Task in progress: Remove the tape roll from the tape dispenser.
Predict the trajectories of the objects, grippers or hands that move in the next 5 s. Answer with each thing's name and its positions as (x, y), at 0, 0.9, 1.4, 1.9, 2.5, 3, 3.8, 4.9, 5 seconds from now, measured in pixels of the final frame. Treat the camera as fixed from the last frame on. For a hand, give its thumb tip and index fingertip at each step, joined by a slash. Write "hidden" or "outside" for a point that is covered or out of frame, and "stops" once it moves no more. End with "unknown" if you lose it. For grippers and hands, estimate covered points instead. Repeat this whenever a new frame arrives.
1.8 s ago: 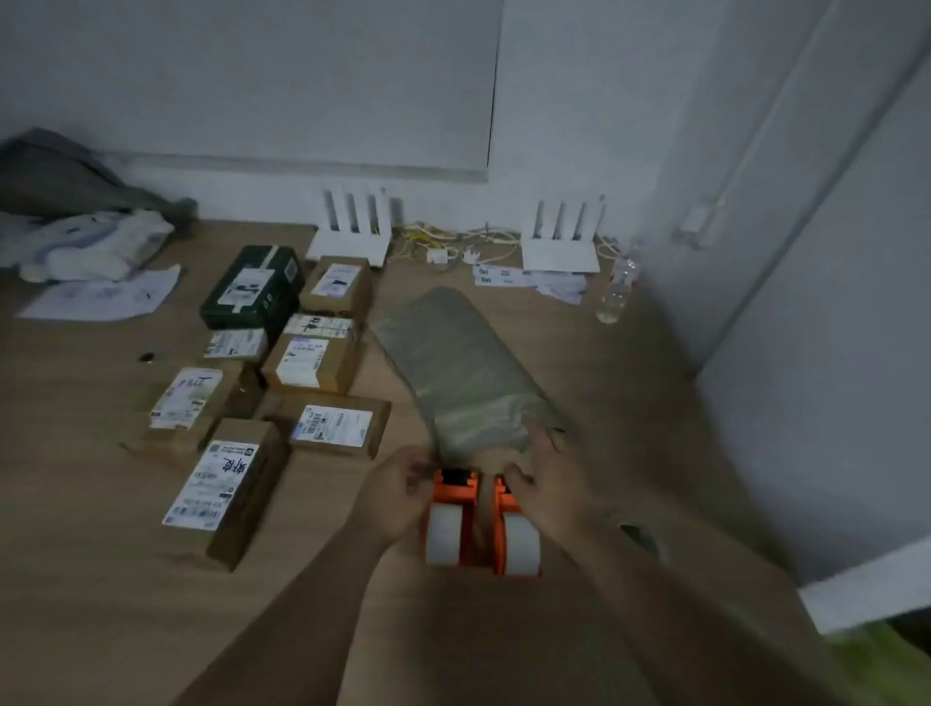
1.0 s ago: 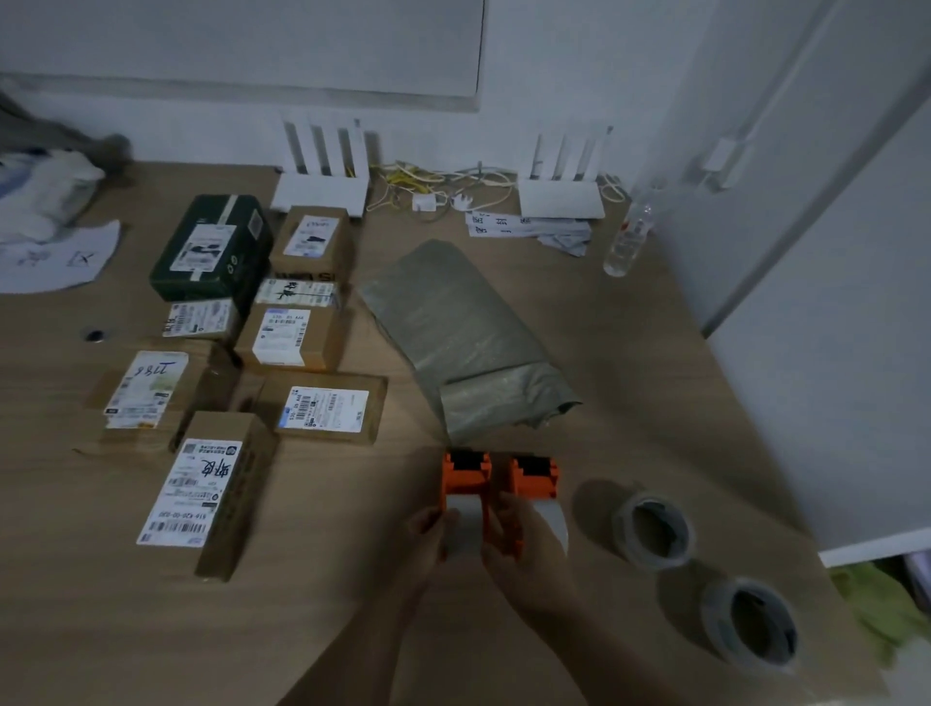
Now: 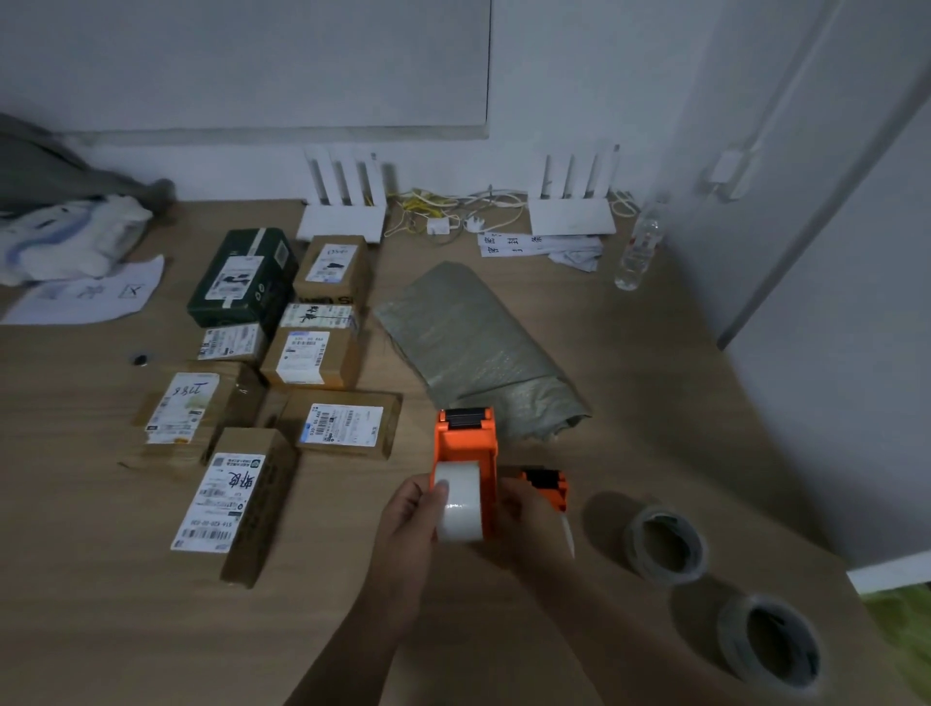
orange tape dispenser: (465, 469) (479, 457) (500, 449) (496, 442) (481, 443) (478, 443) (452, 463) (454, 524) (455, 524)
thin whitish tape roll: (458, 501) (472, 473) (495, 462) (616, 421) (646, 441) stops
left hand: (443, 485)/(460, 490) (458, 448)/(474, 446) (481, 439)/(496, 443) (473, 436)/(482, 433) (460, 444)/(476, 442) (458, 442)/(472, 439) (441, 482)/(446, 484) (449, 541)/(450, 529) (451, 541)/(446, 529)
right hand: (480, 508)/(482, 498) (516, 451)/(505, 459) (511, 451)/(507, 450) (621, 424)/(623, 421) (642, 453)/(636, 453) (538, 437)/(534, 452) (478, 493)/(473, 506) (487, 550)/(484, 538) (482, 544)/(478, 528)

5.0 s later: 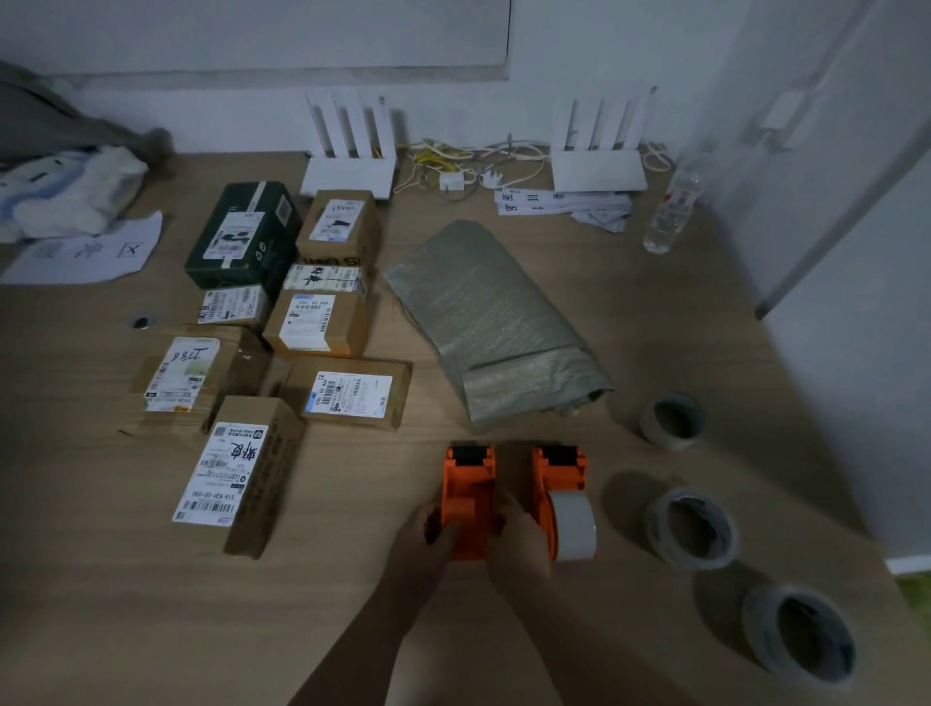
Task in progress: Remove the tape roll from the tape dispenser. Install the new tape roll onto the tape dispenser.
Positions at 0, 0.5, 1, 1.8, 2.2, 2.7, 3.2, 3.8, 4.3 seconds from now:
orange tape dispenser: (561, 499) (561, 499) (569, 501) (574, 497) (569, 473) (580, 478) (581, 473) (585, 473) (584, 462)
thin whitish tape roll: (573, 525) (573, 525) (578, 526) (582, 521) (574, 496) (583, 489) (593, 488) (599, 484) (743, 443)
left hand: (464, 521)/(459, 507) (511, 478)/(522, 463) (557, 512)/(560, 510) (573, 508)/(581, 503) (574, 483)/(582, 480) (585, 462)/(590, 480) (585, 461)/(589, 472) (579, 461)/(588, 460) (582, 448)/(585, 459)
right hand: (497, 523)/(492, 505) (551, 471)/(542, 468) (599, 501)/(592, 490) (610, 520)/(606, 505) (595, 518)/(586, 514) (598, 526)/(589, 525) (617, 476)/(603, 481) (607, 467)/(596, 475) (735, 455)/(749, 463)

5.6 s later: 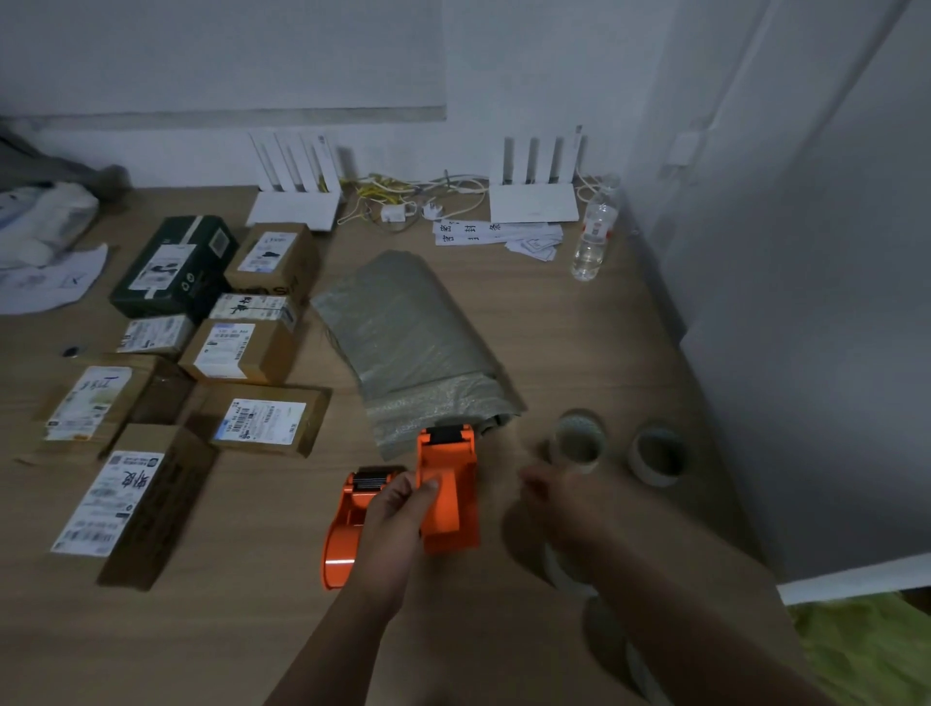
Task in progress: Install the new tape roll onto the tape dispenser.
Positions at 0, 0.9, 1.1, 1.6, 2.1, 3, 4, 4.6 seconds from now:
orange tape dispenser: (448, 489) (450, 522) (449, 527) (448, 526) (446, 515) stops
clear tape roll: (570, 568) (570, 568) (570, 568) (570, 568) (573, 558) (585, 549) (475, 500) (339, 505)
left hand: (438, 481)/(450, 487) (440, 539)/(449, 533) (438, 543)/(447, 538) (439, 539)/(419, 515) (489, 506)/(495, 479) (506, 540)/(519, 527) (365, 497)/(375, 487) (325, 537)/(333, 551)
right hand: (533, 489)/(525, 495) (476, 566)/(465, 579) (476, 572)/(463, 582) (481, 545)/(486, 542) (553, 535)/(549, 520) (537, 542)/(559, 535) (484, 495)/(476, 523) (361, 511)/(363, 495)

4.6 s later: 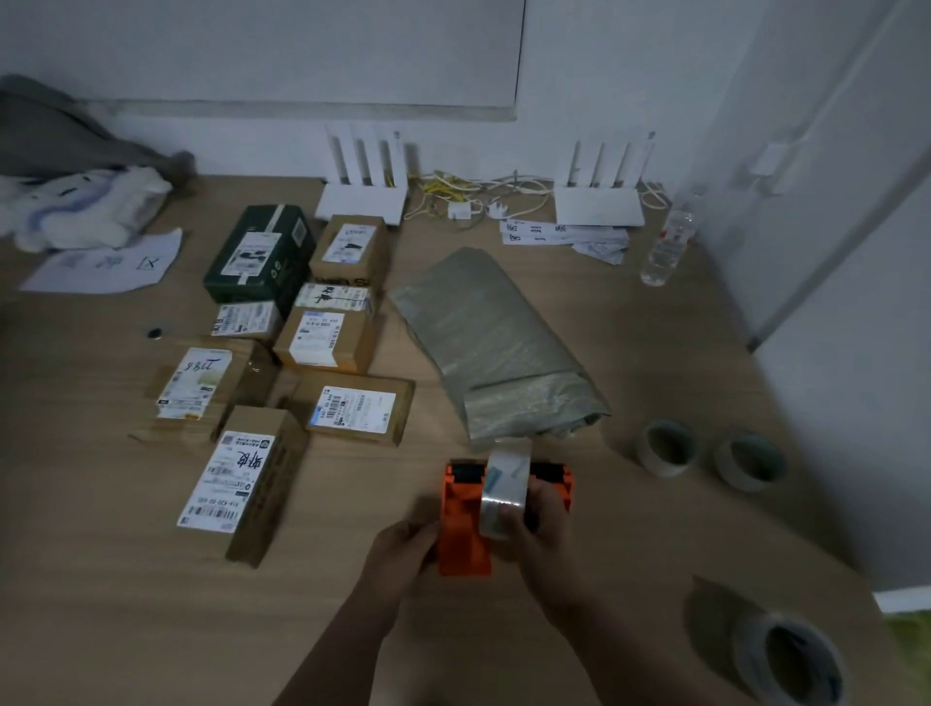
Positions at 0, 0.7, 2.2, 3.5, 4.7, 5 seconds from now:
orange tape dispenser: (464, 518) (460, 497) (478, 472) (480, 485) (467, 488) (464, 481)
clear tape roll: (505, 492) (500, 500) (471, 499) (465, 502) (462, 533) (462, 530)
left hand: (444, 524)/(449, 538) (457, 497)/(469, 500) (473, 493)/(482, 476) (485, 501)/(479, 508) (487, 541)/(470, 548) (472, 538)/(470, 536)
right hand: (505, 500)/(502, 485) (508, 505)/(501, 506) (495, 456)/(487, 463) (480, 379)/(475, 377) (496, 371)/(493, 375) (479, 389)/(482, 391)

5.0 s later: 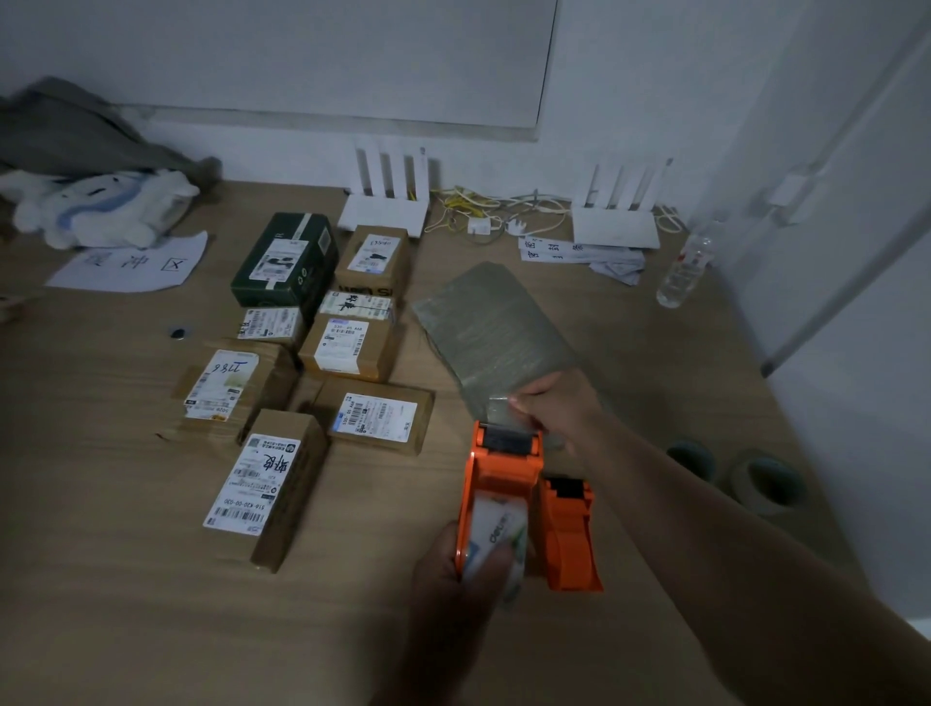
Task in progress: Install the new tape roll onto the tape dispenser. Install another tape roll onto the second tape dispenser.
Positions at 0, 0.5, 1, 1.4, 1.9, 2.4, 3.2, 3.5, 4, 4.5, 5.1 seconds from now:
orange tape dispenser: (500, 492) (486, 493) (483, 490) (490, 501) (479, 533) (475, 537) (467, 536) stops
clear tape roll: (496, 542) (479, 533) (474, 526) (469, 537) (468, 556) (462, 560) stops
clear tape roll: (810, 688) (810, 688) (810, 688) (810, 688) (810, 688) (810, 688) (810, 688) (783, 682) (791, 685) (735, 590) (619, 531)
left hand: (509, 549)/(508, 547) (492, 540)/(491, 532) (484, 517)/(491, 508) (456, 520)/(454, 521) (460, 562)/(441, 545) (459, 569)/(437, 557) (706, 563)/(714, 556) (770, 617)/(780, 607) (740, 629)/(756, 621) (673, 567)/(698, 562) (556, 534)/(554, 518)
right hand: (510, 402)/(513, 404) (494, 415)/(493, 420) (534, 488)/(486, 497) (479, 543)/(491, 539) (492, 568)/(504, 518) (485, 564)/(511, 516) (733, 583)/(744, 562) (818, 649)/(823, 657) (780, 665)/(784, 672) (750, 599)/(776, 611) (647, 531)/(638, 548)

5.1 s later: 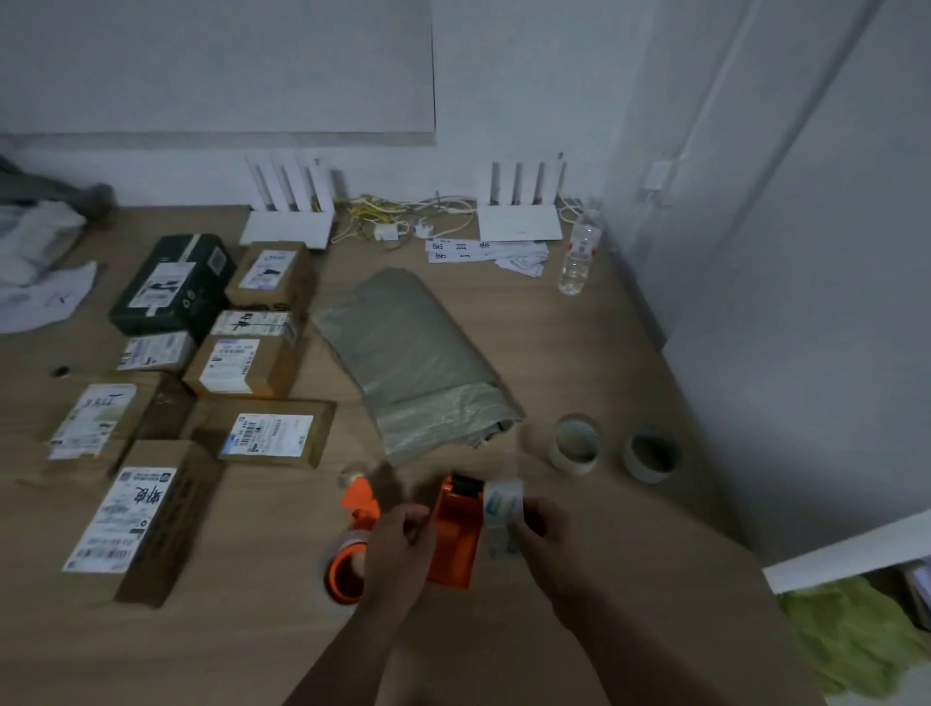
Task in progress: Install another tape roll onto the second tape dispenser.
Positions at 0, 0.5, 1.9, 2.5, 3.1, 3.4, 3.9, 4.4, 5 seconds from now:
orange tape dispenser: (455, 530) (459, 530) (467, 480) (475, 498) (487, 513) (484, 510) (469, 511) (467, 496) (462, 487)
clear tape roll: (503, 517) (506, 516) (468, 498) (471, 512) (472, 524) (473, 530) (455, 523) (460, 534) (460, 530)
left hand: (430, 528)/(430, 513) (449, 539)/(458, 556) (473, 505)/(475, 489) (466, 501)/(476, 509) (472, 521)/(477, 525) (492, 559)/(478, 527) (475, 524)/(461, 527) (478, 552)/(462, 528) (470, 559)/(462, 544)
right hand: (511, 514)/(504, 531) (513, 516)/(506, 525) (486, 505)/(457, 494) (461, 450)/(461, 451) (476, 397)/(480, 397) (480, 397)/(482, 397) (489, 367)/(493, 394) (495, 363)/(493, 371) (472, 398)/(483, 401)

